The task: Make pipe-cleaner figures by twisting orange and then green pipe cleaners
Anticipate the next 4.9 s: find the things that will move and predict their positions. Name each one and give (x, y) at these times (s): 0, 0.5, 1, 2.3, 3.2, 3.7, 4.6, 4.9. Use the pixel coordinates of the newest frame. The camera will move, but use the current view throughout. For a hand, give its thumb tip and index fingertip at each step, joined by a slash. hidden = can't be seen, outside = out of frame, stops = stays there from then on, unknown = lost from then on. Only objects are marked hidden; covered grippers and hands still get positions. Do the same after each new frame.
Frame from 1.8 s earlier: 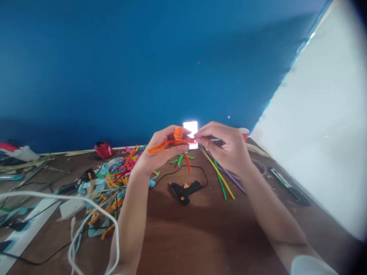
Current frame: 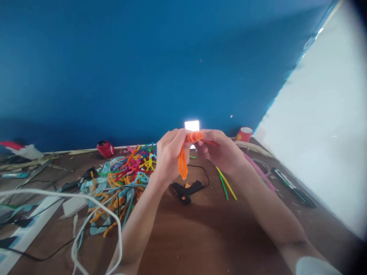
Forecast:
orange pipe-cleaner figure: (191, 141) (178, 134) (180, 140) (188, 146) (184, 143) (178, 137) (175, 136) (178, 138)
left hand: (193, 139)/(193, 143) (191, 130)/(188, 137) (198, 143)/(191, 150) (194, 143)/(194, 146) (198, 141)/(197, 144) (196, 135)/(192, 141) (190, 132)/(190, 137) (194, 135)/(193, 140)
right hand: (198, 136)/(201, 145) (200, 138)/(195, 132) (198, 145)/(197, 144) (197, 132)/(202, 144) (200, 133)/(208, 143) (200, 134)/(200, 132) (199, 135)/(196, 128) (198, 139)/(196, 141)

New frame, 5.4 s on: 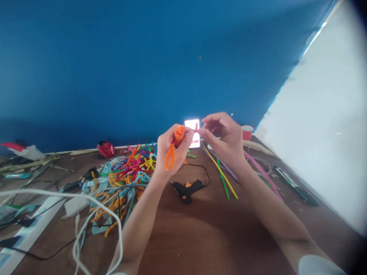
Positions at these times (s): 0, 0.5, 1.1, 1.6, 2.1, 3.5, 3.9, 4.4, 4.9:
orange pipe-cleaner figure: (177, 140) (189, 152) (177, 138) (181, 145) (177, 136) (201, 128) (204, 127) (202, 125) (204, 135)
left hand: (194, 134)/(194, 135) (192, 143)/(199, 139) (194, 134)/(193, 138) (200, 143)/(197, 140) (195, 134)/(191, 141) (196, 139)/(188, 127) (194, 132)/(190, 129) (191, 132)/(191, 128) (190, 130)/(187, 144)
right hand: (199, 131)/(201, 130) (198, 134)/(200, 144) (200, 136)/(195, 136) (199, 131)/(201, 147) (200, 137)/(198, 137) (196, 135)/(200, 131) (199, 130)/(202, 128) (199, 132)/(200, 129) (202, 136)/(197, 134)

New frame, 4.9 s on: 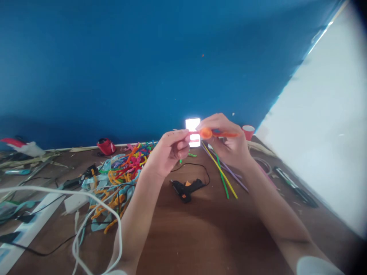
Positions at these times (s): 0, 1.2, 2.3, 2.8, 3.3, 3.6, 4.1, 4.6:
orange pipe-cleaner figure: (206, 134) (213, 130) (219, 129) (217, 135) (215, 142) (222, 128) (216, 134) (219, 139)
left hand: (191, 129)/(188, 143) (197, 142)/(198, 139) (199, 138)/(200, 133) (194, 138)/(196, 141) (198, 132)/(198, 142) (199, 140)/(203, 134) (195, 134)/(193, 144) (197, 130)/(196, 136)
right hand: (204, 135)/(199, 133) (202, 135)/(205, 141) (204, 130)/(206, 137) (200, 140)/(206, 148) (201, 141)/(203, 146) (207, 129)/(208, 137) (198, 137)/(201, 145) (202, 137)/(205, 145)

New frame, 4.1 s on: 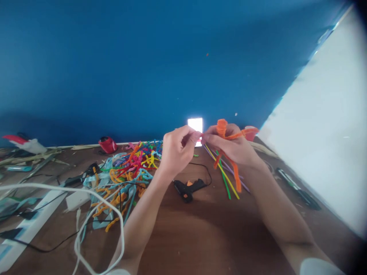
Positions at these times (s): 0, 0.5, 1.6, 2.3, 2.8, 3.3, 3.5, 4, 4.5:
orange pipe-cleaner figure: (222, 134) (224, 139) (213, 161) (223, 136) (215, 162) (232, 138) (231, 145) (221, 153) (231, 139)
left hand: (200, 133)/(197, 143) (203, 129)/(201, 135) (201, 135)/(191, 146) (195, 132)/(197, 137) (202, 135)/(194, 146) (201, 136)/(201, 139) (204, 136)/(198, 145) (198, 130)/(192, 144) (201, 135)/(199, 142)
right hand: (203, 136)/(206, 144) (206, 136)/(210, 144) (202, 142)/(208, 153) (202, 136)/(204, 146) (201, 143)/(202, 147) (204, 135)/(206, 146) (204, 138)/(206, 148) (200, 140)/(198, 142) (204, 134)/(205, 144)

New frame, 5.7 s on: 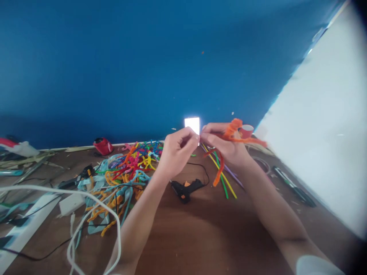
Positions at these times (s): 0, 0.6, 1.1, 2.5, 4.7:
orange pipe-cleaner figure: (229, 134) (200, 123) (192, 128) (164, 168) (164, 168)
bunch of pink pipe cleaners: (259, 169) (259, 169) (259, 169) hidden (256, 138)
left hand: (198, 137)/(194, 147) (182, 124)/(182, 134) (188, 128)/(192, 124) (183, 153)/(180, 148) (240, 212)/(235, 212)
right hand: (200, 138)/(203, 146) (198, 129)/(195, 130) (189, 140)/(188, 138) (206, 150)/(208, 150) (242, 138)/(243, 134)

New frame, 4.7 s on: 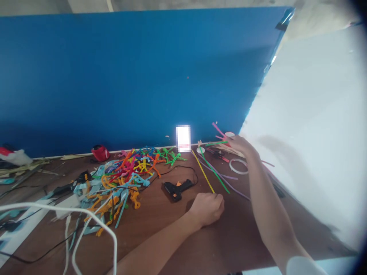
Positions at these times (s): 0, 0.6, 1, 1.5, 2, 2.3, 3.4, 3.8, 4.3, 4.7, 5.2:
green pipe cleaner: (236, 145) (242, 145) (224, 154) (227, 148) (228, 146) (220, 141) (189, 142) (183, 153) (163, 146) (155, 142) (143, 140)
green pipe cleaner: (214, 171) (214, 171) (214, 171) (214, 171) (214, 171) (214, 171) (214, 171) (214, 171) (214, 171) (212, 171) (215, 146)
bunch of pink pipe cleaners: (228, 140) (231, 151) (224, 156) (223, 161) stops
left hand: (223, 204)/(219, 205) (214, 195)/(213, 195) (214, 197)/(215, 195) (214, 197)/(215, 194) (214, 196)/(215, 194) (214, 196)/(215, 194) (185, 140)/(190, 141) (183, 154)/(191, 152) (170, 137)/(175, 144) (164, 137)/(167, 145) (148, 133)/(151, 139)
right hand: (224, 142)/(225, 139) (228, 140)/(226, 140) (212, 149)/(212, 148) (213, 146)/(215, 143) (219, 143)/(215, 134) (216, 143)/(215, 141) unknown

